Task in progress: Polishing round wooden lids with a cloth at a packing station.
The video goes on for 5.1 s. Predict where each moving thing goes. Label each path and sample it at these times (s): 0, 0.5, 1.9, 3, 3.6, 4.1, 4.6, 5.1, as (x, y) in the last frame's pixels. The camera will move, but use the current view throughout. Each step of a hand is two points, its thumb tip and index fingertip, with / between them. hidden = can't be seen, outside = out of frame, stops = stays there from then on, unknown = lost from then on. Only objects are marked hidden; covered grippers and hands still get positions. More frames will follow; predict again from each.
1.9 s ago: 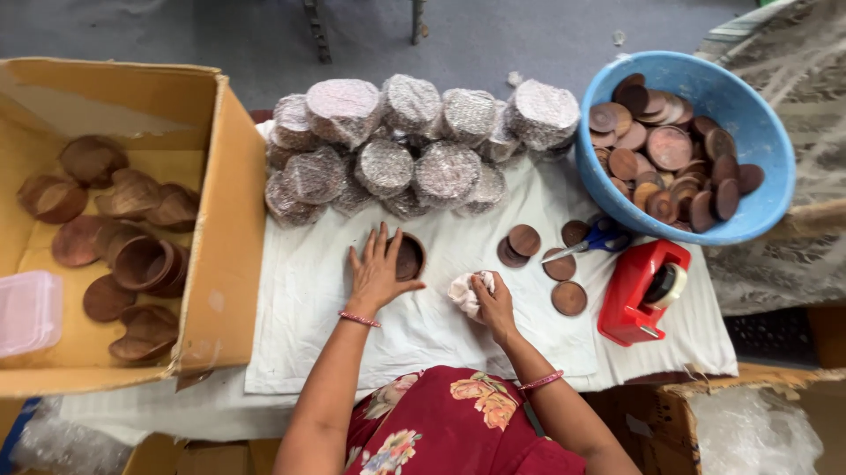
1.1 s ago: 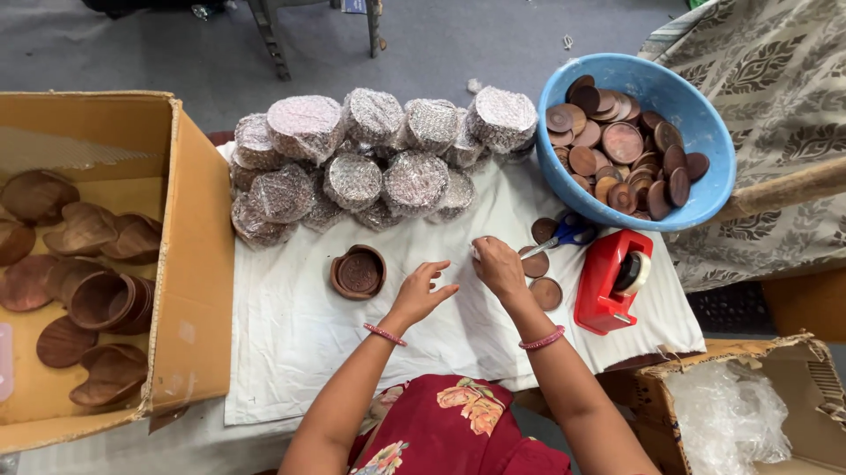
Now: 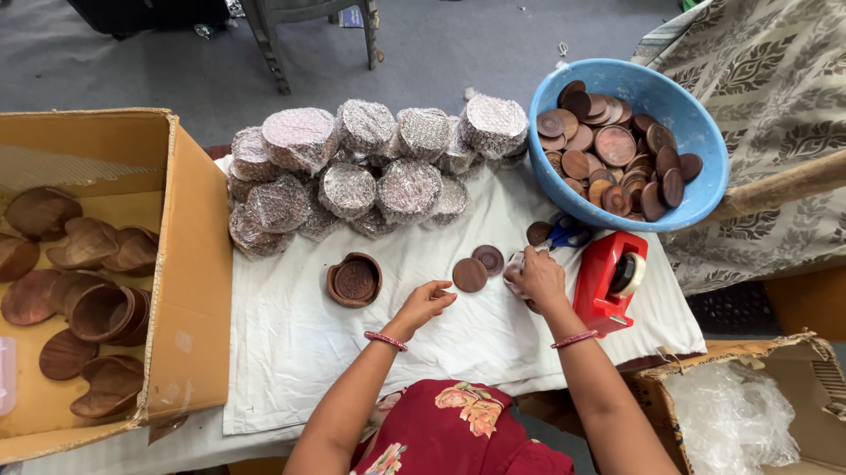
white polishing cloth: (516, 268) (517, 269) (440, 300) (433, 288) (471, 279) (473, 271) (454, 271) (421, 294)
plain brown round wooden lid: (469, 274) (469, 274) (469, 274) (469, 274) (453, 275) (461, 272) (486, 260) (484, 267)
dark rimmed round wooden lid: hidden hidden hidden (474, 259) (463, 275) (454, 288) (423, 286) (418, 292)
left hand: (453, 296)/(451, 285) (451, 297)/(449, 287) (440, 282)/(436, 272) (430, 262)/(422, 256) (449, 269)/(442, 258) (460, 288)/(443, 273) (422, 279)/(423, 275) (406, 275)/(423, 274)
right hand: (508, 274)/(530, 258) (511, 275)/(529, 256) (623, 180)/(622, 178) (471, 258)/(474, 240) (470, 275)/(470, 257) (463, 284)/(463, 263) (453, 261)/(464, 252) (428, 315)/(421, 289)

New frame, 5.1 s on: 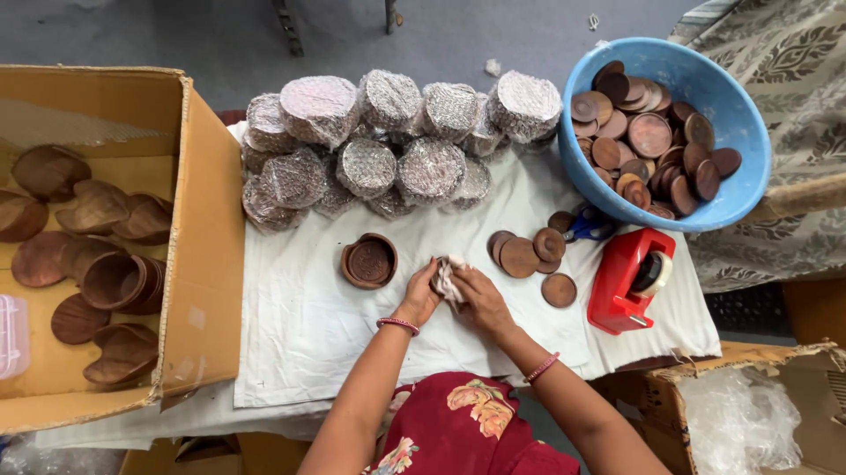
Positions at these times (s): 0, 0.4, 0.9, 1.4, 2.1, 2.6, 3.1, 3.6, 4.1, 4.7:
white polishing cloth: (448, 278) (447, 284) (445, 262) (446, 264) (437, 278) (435, 271) (446, 279) (463, 290) (456, 296) (466, 290)
left hand: (431, 256)/(447, 256) (423, 252)/(447, 256) (418, 249)/(448, 249) (435, 258)/(449, 256) (422, 254)/(445, 256) (423, 257)/(441, 255) (424, 259)/(443, 254) (428, 258)/(448, 256) (430, 258)/(446, 257) (449, 281)/(452, 268)
right hand: (454, 300)/(449, 274) (456, 306)/(449, 284) (437, 282)/(446, 253) (443, 278)/(446, 254) (438, 304)/(435, 281) (433, 289)/(434, 269) (448, 282)/(455, 264) (464, 295)/(462, 279) (461, 304)/(459, 287) (465, 296)/(466, 282)

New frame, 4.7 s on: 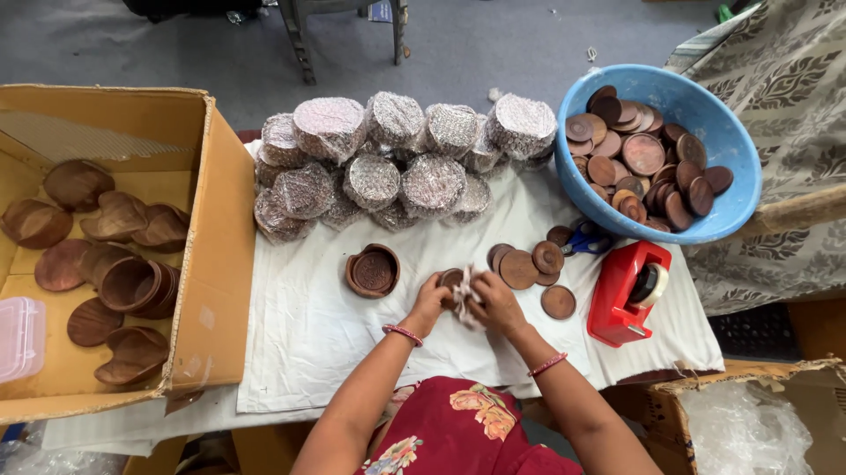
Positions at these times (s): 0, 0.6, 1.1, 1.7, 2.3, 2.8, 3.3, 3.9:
white polishing cloth: (467, 296) (453, 297) (468, 274) (460, 278) (458, 280) (450, 289) (460, 291) (460, 295)
dark rimmed round wooden lid: (452, 286) (441, 282) (455, 266) (447, 270) stops
left hand: (450, 289)/(454, 276) (439, 276)/(443, 267) (444, 270)/(450, 254) (440, 276)/(443, 269) (441, 276)/(442, 271) (435, 285)/(437, 281) (449, 277)/(444, 265) (453, 278)/(450, 265)
right hand: (465, 302)/(467, 287) (460, 278)/(452, 280) (465, 267)/(462, 263) (451, 281)/(454, 262) (452, 282)/(456, 268) (447, 294)/(452, 274) (465, 272)/(456, 271) (470, 275)/(455, 275)

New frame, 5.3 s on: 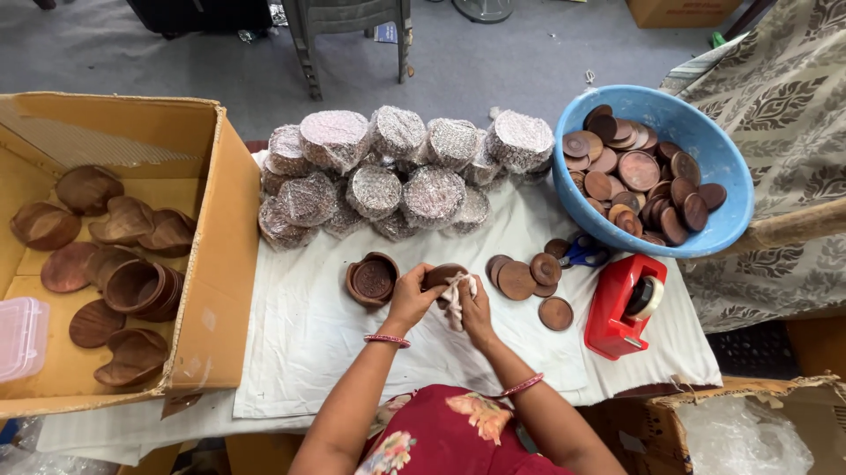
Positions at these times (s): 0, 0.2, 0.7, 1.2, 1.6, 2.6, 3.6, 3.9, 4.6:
white polishing cloth: (457, 297) (450, 295) (452, 299) (433, 291) (432, 281) stops
left hand: (445, 283)/(441, 272) (436, 291)/(439, 286) (439, 269)/(433, 267) (417, 268)/(438, 275) (417, 271)/(437, 273) (421, 273)/(434, 272) (431, 277)/(438, 270) (434, 281)/(437, 275) (418, 270)/(440, 273)
right hand: (462, 279)/(454, 279) (449, 299)/(448, 276) (454, 281)/(451, 271) (436, 313)/(431, 286) (427, 310)/(425, 282) (433, 290)/(437, 271) (436, 297)/(435, 274) (433, 314)/(429, 298) (436, 289)/(436, 271)

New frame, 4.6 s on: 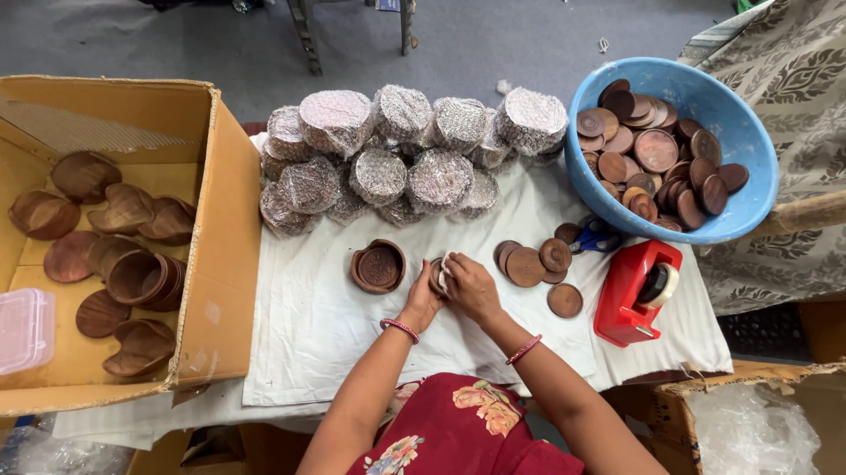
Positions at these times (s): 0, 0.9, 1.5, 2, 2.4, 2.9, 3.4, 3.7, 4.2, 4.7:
white polishing cloth: (446, 273) (450, 273) (445, 274) (439, 289) (436, 283) (454, 271) (433, 269) (434, 272) (479, 286) (458, 268)
right hand: (444, 284)/(443, 265) (451, 283)/(449, 266) (444, 287)/(443, 267) (444, 306)/(439, 285) (442, 291)/(441, 272) (450, 280)/(450, 264) (436, 289)/(435, 264) (435, 295)/(435, 269) (469, 280)/(474, 261) (453, 276)/(456, 251)

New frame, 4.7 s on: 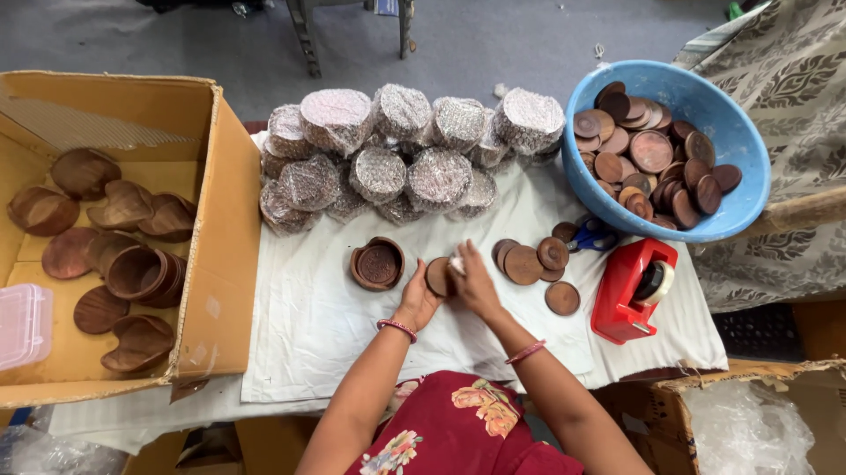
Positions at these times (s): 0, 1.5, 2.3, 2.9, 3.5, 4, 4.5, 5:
white polishing cloth: (457, 264) (463, 268) (452, 283) (458, 274) (509, 274) (518, 268) (541, 250) (554, 257)
dark rimmed round wooden lid: (442, 277) (442, 277) (446, 278) (446, 278) (412, 266) (385, 266) stops
left hand: (420, 261)/(445, 261) (426, 265)/(439, 260) (429, 266)/(444, 267) (431, 266)/(446, 266) (412, 265)/(406, 250) (385, 263)/(364, 239) (431, 255)/(423, 236) (449, 283)/(445, 271)
right hand: (453, 272)/(456, 248) (454, 267)/(457, 257) (455, 300)/(448, 282) (454, 288)/(451, 271) (509, 295)/(503, 272) (504, 274)/(516, 257) (533, 257)/(546, 236) (535, 279)/(551, 247)

